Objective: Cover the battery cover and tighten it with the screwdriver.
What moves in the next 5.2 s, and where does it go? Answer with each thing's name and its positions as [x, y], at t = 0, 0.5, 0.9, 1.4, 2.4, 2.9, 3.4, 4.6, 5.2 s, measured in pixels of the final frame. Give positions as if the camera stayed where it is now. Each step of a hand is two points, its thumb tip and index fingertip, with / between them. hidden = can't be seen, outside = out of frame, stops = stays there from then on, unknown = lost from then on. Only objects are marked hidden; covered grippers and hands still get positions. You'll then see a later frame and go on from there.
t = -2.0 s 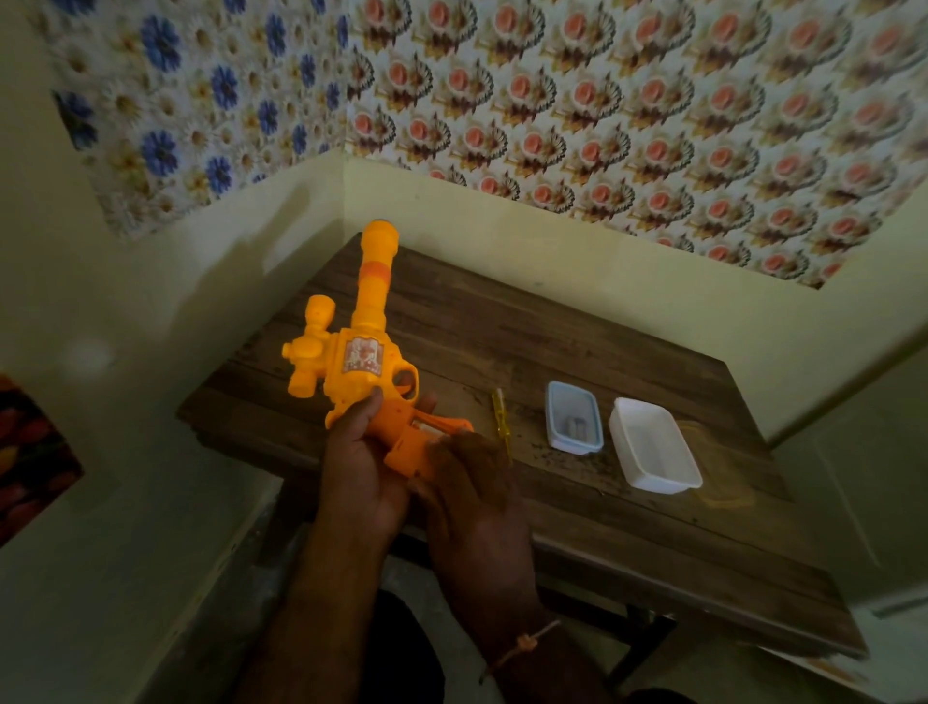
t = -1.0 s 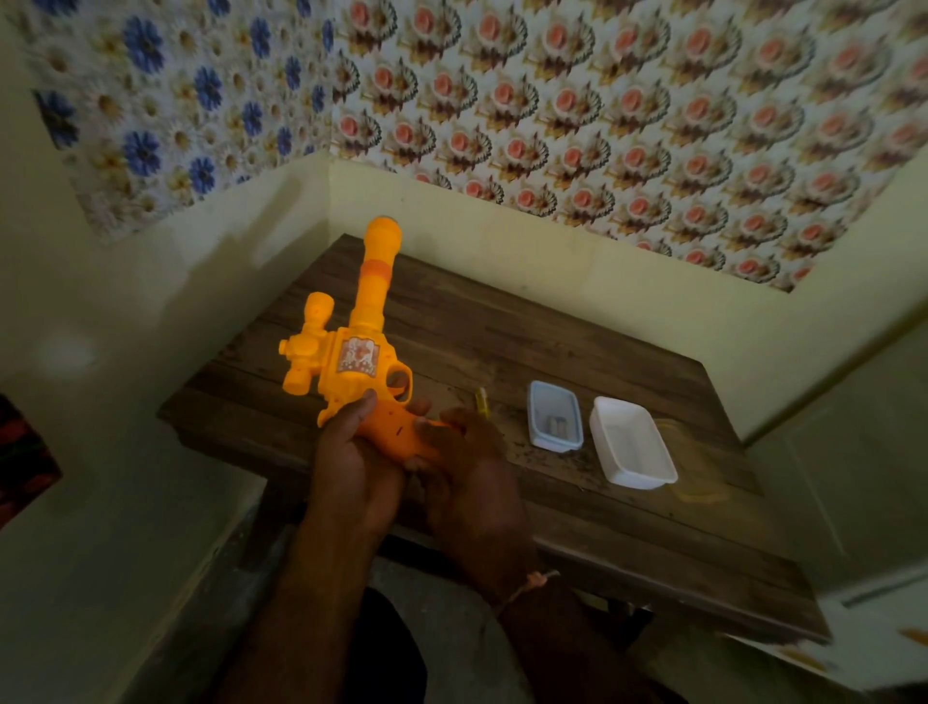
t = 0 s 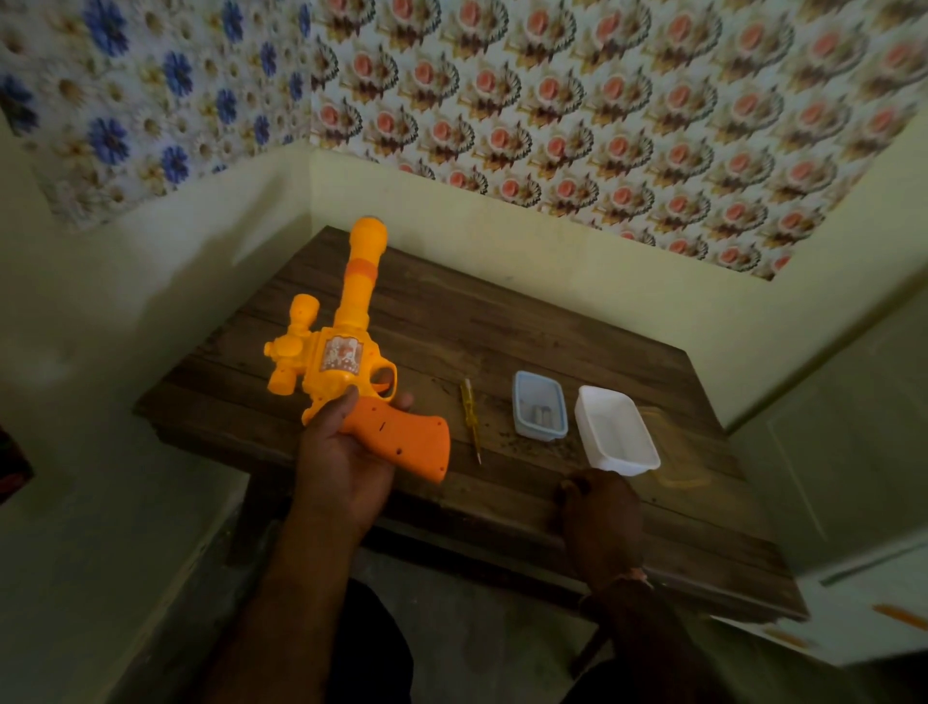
orange and yellow toy gun: [342, 354] [344, 354] [348, 355] [355, 350] [371, 349] [362, 348] [367, 346] [355, 348] [350, 351]
left hand: [359, 387]/[366, 368] [360, 386]/[366, 362] [365, 388]/[370, 365] [372, 390]/[393, 376] [386, 394]/[389, 377] [377, 390]/[394, 379] [381, 392]/[390, 378] [374, 388]/[393, 376] [368, 386]/[390, 378]
right hand: [566, 480]/[564, 483] [563, 474]/[566, 466] [495, 451]/[502, 462] [404, 451]/[414, 451] [387, 459]/[400, 434] [412, 456]/[425, 443] [403, 461]/[418, 442] [405, 444]/[418, 413] [405, 444]/[416, 409]

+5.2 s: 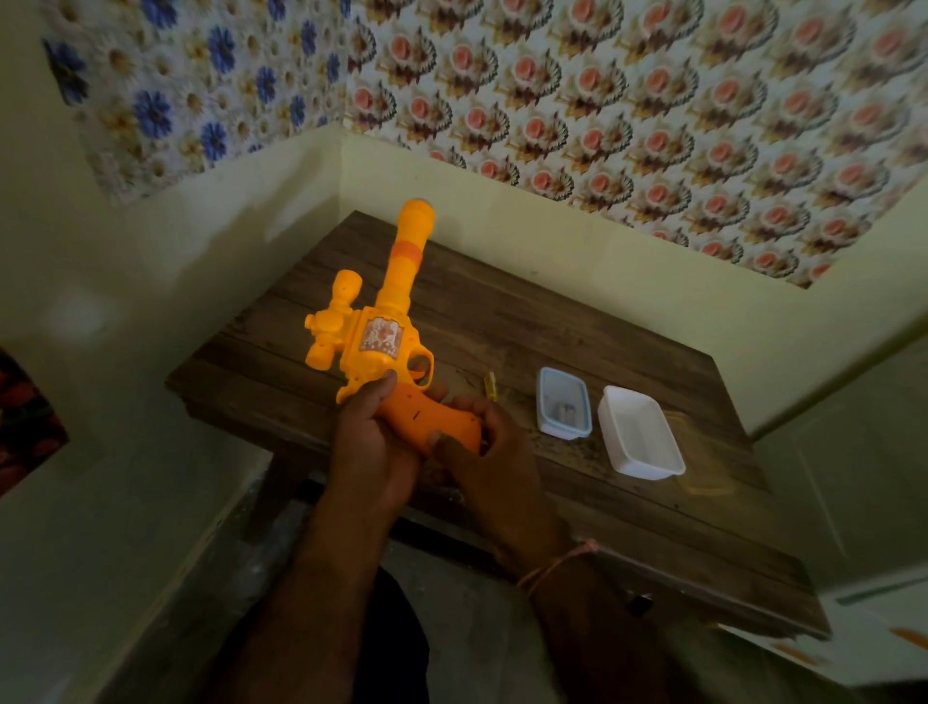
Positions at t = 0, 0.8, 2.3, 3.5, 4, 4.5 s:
orange battery cover: [444, 427] [440, 427] [423, 435] hidden hidden [429, 441]
yellow screwdriver: [490, 389] [490, 389] [492, 414] [474, 397] [467, 394] [459, 390]
left hand: [397, 374]/[419, 366] [393, 376]/[406, 360] [377, 374]/[389, 371] unknown
right hand: [433, 433]/[445, 399] [424, 435]/[440, 398] [440, 428]/[437, 418] [422, 418]/[434, 437] unknown

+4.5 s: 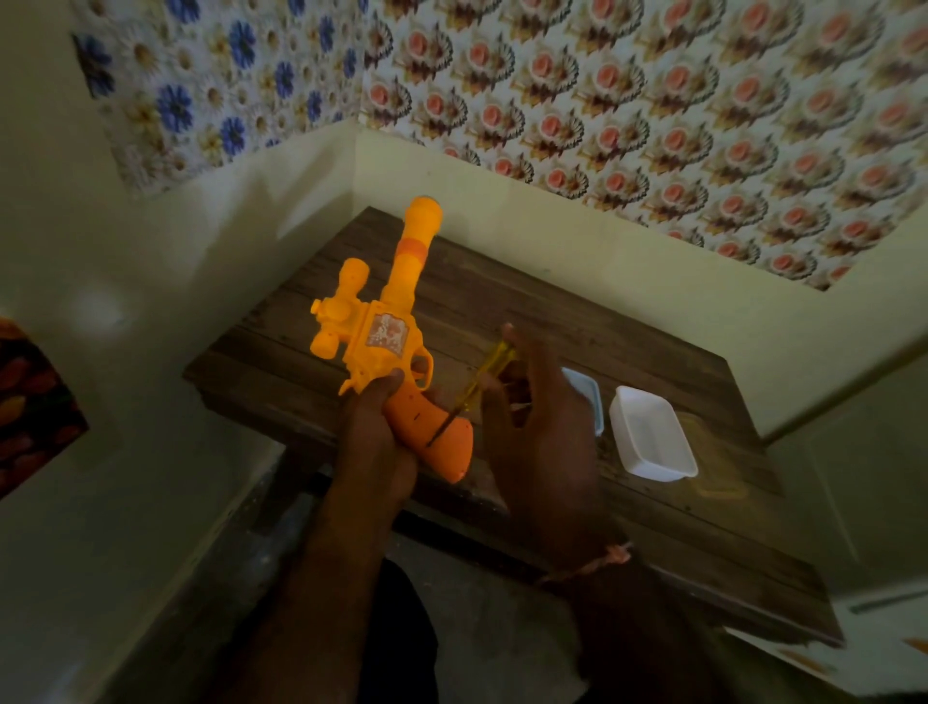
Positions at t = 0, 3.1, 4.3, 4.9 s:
yellow screwdriver: [476, 386] [473, 429] [457, 432] [458, 429]
right hand: [474, 374]/[495, 316] [473, 428]/[463, 389] [447, 409]/[461, 403] [454, 406]/[471, 399]

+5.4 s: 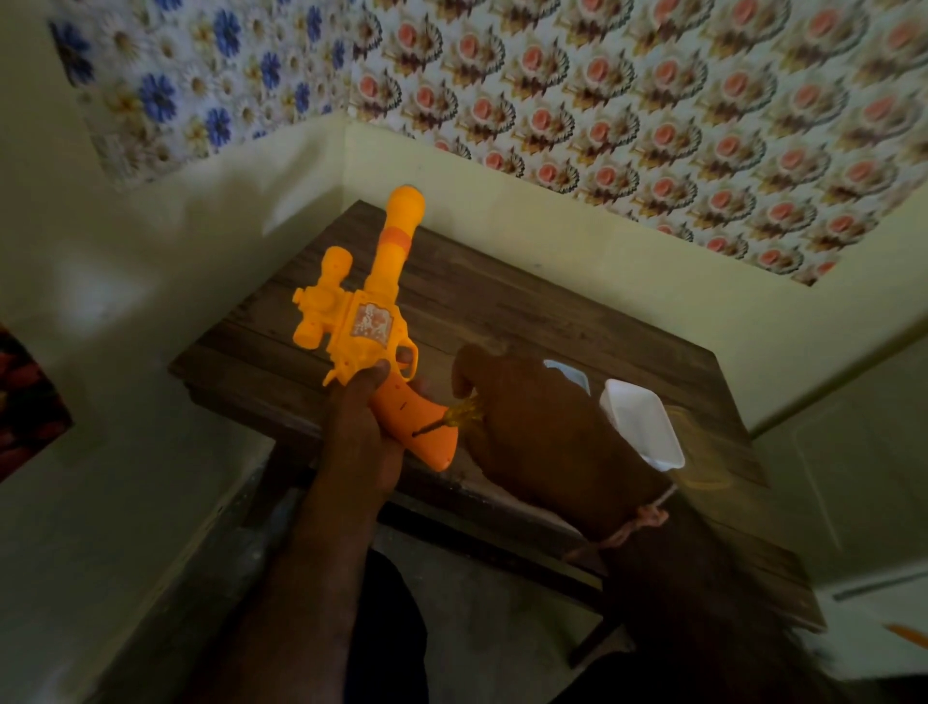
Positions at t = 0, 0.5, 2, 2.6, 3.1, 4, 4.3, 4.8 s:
right hand: [455, 408]/[448, 378] [429, 412]/[442, 372] [439, 428]/[443, 404] [433, 406]/[448, 401] [426, 414]/[434, 393] [437, 414]/[438, 397] [439, 418]/[438, 383] [436, 412]/[451, 395]

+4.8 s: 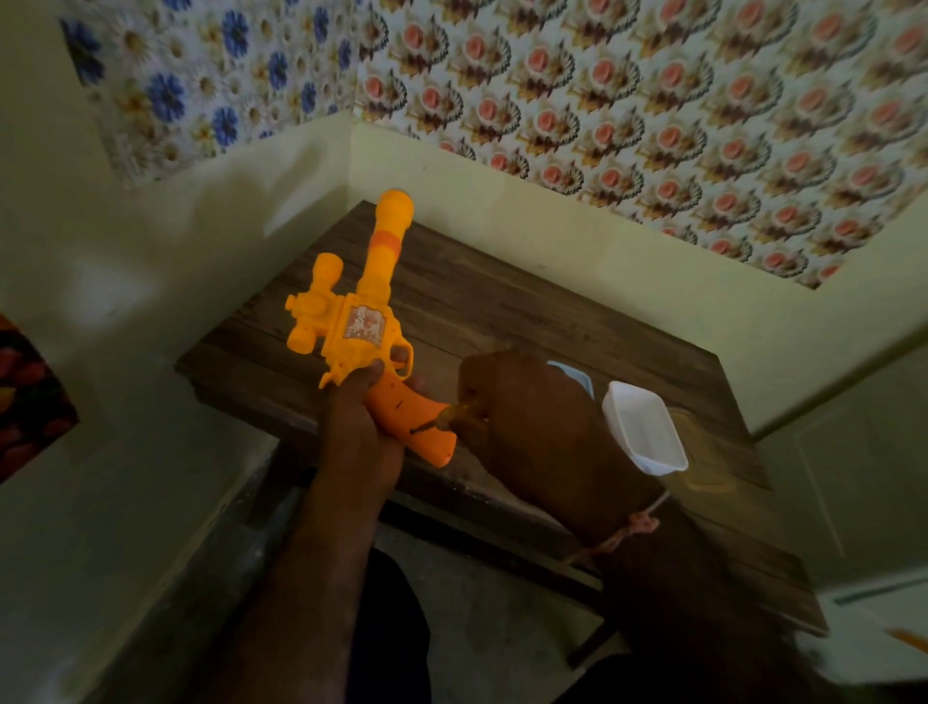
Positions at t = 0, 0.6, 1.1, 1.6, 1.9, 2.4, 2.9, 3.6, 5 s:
orange battery cover: [423, 427] [425, 427] [425, 427] [426, 428] [425, 427] [425, 427] [423, 427] [425, 422] [406, 402]
yellow screwdriver: [452, 417] [454, 418] [458, 410] [459, 414] [457, 416] [454, 419] [454, 417] [480, 390] [440, 365]
left hand: [383, 363]/[382, 347] [385, 363]/[378, 347] [387, 363]/[381, 347] [390, 361]/[385, 346] [384, 363]/[381, 348] [387, 362]/[383, 347] [386, 362]/[381, 346] [381, 359]/[376, 341] [343, 346]/[373, 343]
right hand: [441, 413]/[457, 396] [444, 416]/[446, 400] [445, 408]/[466, 397] [439, 414]/[451, 384] [433, 414]/[455, 393] [443, 414]/[451, 397] [437, 421]/[438, 376] [469, 377]/[477, 382] [390, 422]/[418, 379]

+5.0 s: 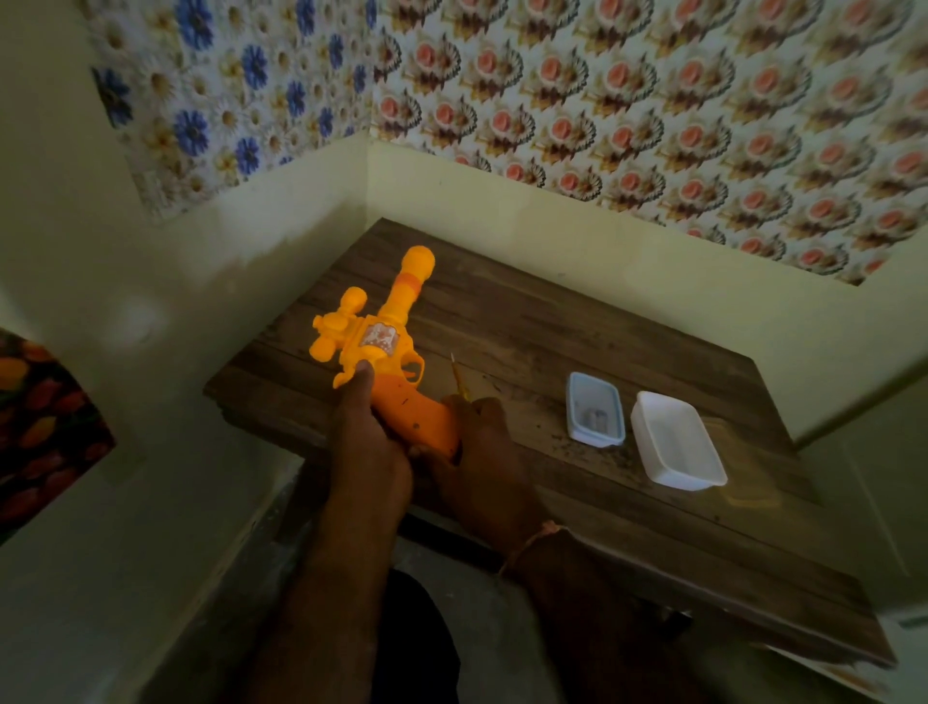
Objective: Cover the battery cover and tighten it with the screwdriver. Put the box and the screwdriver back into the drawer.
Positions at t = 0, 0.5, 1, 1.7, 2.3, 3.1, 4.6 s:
orange battery cover: [428, 421] [422, 418] [432, 426] [457, 437] stops
yellow screwdriver: [461, 382] [455, 384] [485, 388] [486, 404] [498, 433] stops
white plastic box: [677, 440] [677, 440] [677, 440] [677, 440] [677, 440] [694, 458] [696, 495]
translucent yellowish box lid: [744, 464] [744, 464] [744, 464] [744, 464] [744, 464] [744, 430] [704, 487]
right hand: [411, 441]/[439, 396] [417, 446]/[440, 398] [441, 427]/[461, 407] [479, 452]/[473, 427] [733, 487]/[758, 467] [760, 464]/[759, 459] [748, 458]/[723, 455]

